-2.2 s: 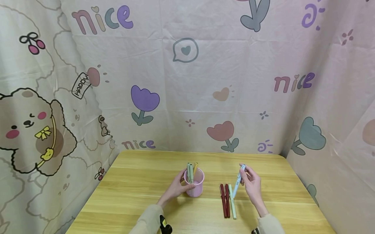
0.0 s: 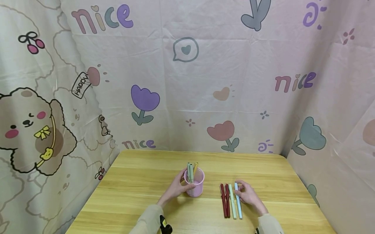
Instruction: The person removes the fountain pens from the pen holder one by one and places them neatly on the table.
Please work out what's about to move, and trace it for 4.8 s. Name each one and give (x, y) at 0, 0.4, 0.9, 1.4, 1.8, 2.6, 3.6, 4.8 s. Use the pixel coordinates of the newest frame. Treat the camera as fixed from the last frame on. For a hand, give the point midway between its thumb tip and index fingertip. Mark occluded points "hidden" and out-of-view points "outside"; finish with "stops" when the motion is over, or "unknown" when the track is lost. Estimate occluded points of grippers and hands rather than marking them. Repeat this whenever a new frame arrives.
right hand: (233, 189) (232, 191) (232, 191) (232, 192) (232, 192) (233, 187) (207, 173) (192, 169)

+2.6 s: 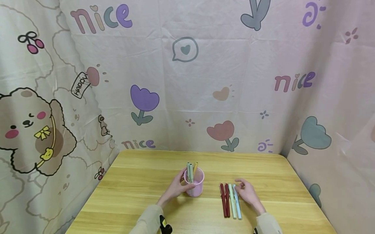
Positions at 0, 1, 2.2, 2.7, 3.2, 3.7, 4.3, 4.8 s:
yellow fountain pen: (195, 171) (195, 171) (195, 171) (197, 173) (200, 172) (207, 168) (219, 166) (230, 173)
right hand: (232, 187) (206, 173) (192, 169) (194, 171) (198, 168) (208, 164) (223, 162) (231, 169)

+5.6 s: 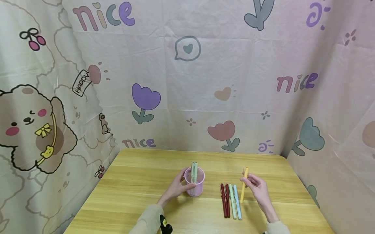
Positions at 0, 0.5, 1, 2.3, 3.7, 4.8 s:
yellow fountain pen: (244, 185) (245, 190) (245, 194) (244, 199) stops
right hand: (241, 178) (242, 183) (241, 187) (238, 194) stops

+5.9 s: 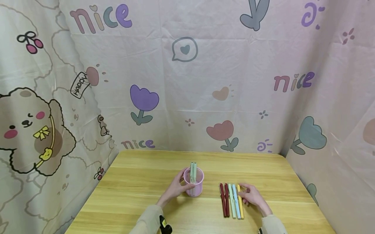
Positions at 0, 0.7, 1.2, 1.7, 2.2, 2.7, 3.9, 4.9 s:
right hand: (236, 191) (237, 191) (235, 185) (227, 181) (212, 176) (201, 171) (190, 168) (195, 174)

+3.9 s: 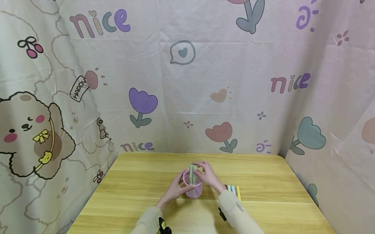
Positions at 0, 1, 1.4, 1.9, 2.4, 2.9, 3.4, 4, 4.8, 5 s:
pale green fountain pen: (195, 174) (198, 177) (200, 178) (203, 176) (211, 170) (225, 173) (232, 175) (234, 173) (242, 180) (244, 182)
right hand: (189, 169) (194, 175) (198, 175) (206, 173) (216, 167) (229, 165) (236, 170) (238, 174) (246, 172) (245, 175)

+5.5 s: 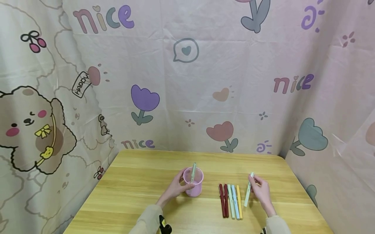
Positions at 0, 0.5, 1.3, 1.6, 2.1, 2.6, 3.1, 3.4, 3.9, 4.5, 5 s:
pale green fountain pen: (248, 190) (249, 191) (247, 200) (246, 201) stops
right hand: (247, 178) (246, 182) (242, 189) (241, 191) (240, 191) (240, 191) (240, 192) (240, 192) (240, 192) (240, 192) (242, 188)

